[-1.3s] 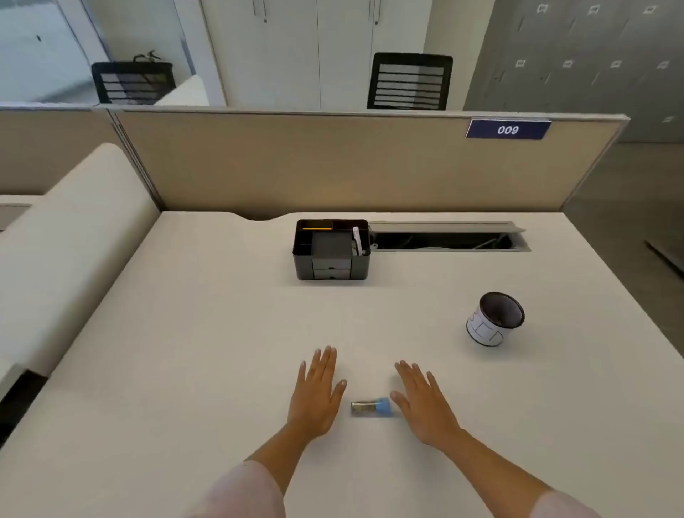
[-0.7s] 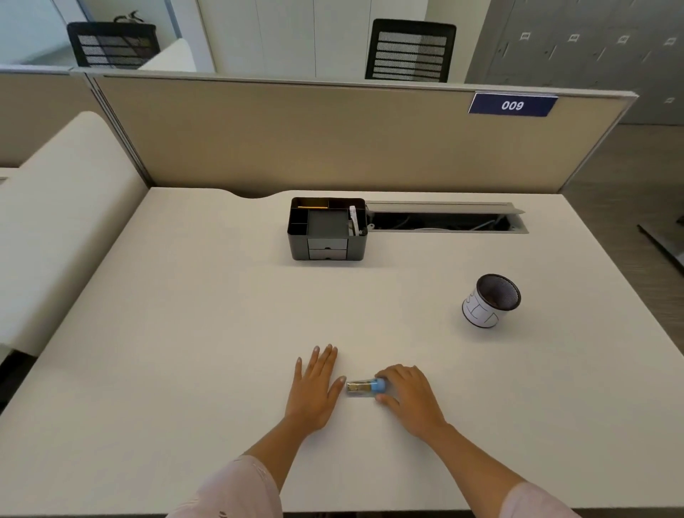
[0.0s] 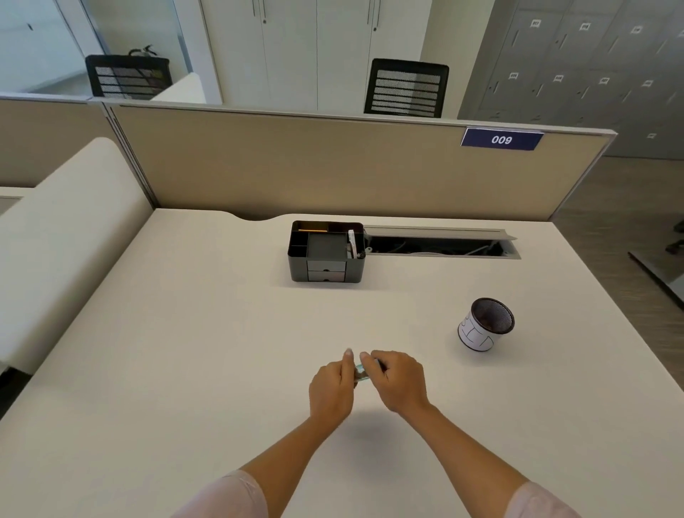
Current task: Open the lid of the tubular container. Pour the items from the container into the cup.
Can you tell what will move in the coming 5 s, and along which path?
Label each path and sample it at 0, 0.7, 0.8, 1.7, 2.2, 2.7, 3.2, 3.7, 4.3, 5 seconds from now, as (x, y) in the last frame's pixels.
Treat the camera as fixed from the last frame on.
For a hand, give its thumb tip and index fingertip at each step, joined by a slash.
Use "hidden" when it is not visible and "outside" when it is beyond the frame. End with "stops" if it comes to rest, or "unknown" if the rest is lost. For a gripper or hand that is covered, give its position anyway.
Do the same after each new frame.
clear plastic tube: (359, 373) (359, 373) (347, 365) (320, 371) (336, 360) (422, 305) (518, 304) (513, 311) (515, 316) (420, 335)
small blue cap: (378, 382) (380, 352) (380, 348) (356, 391) stops
bunch of small golden items: (355, 394) (355, 377) (343, 372) (318, 378) (333, 367) (418, 310) (494, 324) (494, 324) (494, 324) hidden
left hand: (347, 350)/(354, 386) (351, 375)/(351, 386) (341, 366)/(341, 384) (310, 368)/(317, 394) (325, 354)/(336, 381) (400, 299)/(428, 325) (478, 336)/(476, 321) (475, 349)/(483, 316) (475, 351)/(484, 316) (383, 360)/(376, 335)
right hand: (367, 352)/(384, 377) (382, 337)/(394, 357) (385, 332)/(394, 357) (352, 396)/(364, 389) (352, 368)/(358, 362) (418, 314)/(420, 309) (519, 312)/(517, 309) (517, 316)/(512, 305) (520, 323)/(516, 312) (434, 336)/(432, 330)

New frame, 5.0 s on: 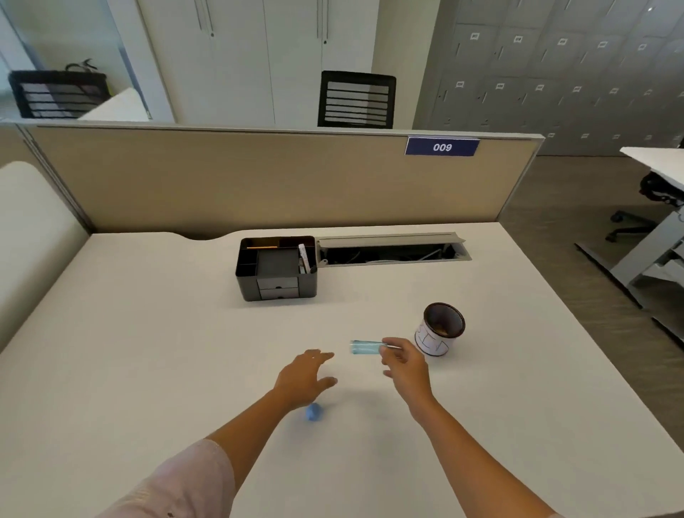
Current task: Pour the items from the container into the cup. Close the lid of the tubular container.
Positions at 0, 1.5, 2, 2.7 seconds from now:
clear plastic tube: (369, 348) (319, 374) (313, 371) (303, 275)
small blue cap: (312, 411) (300, 380) (296, 379) (286, 275)
left hand: (336, 377)/(330, 351) (297, 368)/(302, 375) (294, 368)/(300, 377) (272, 387)/(269, 355)
right hand: (384, 348)/(382, 342) (335, 376)/(328, 361) (330, 366)/(322, 356) (311, 272)/(316, 269)

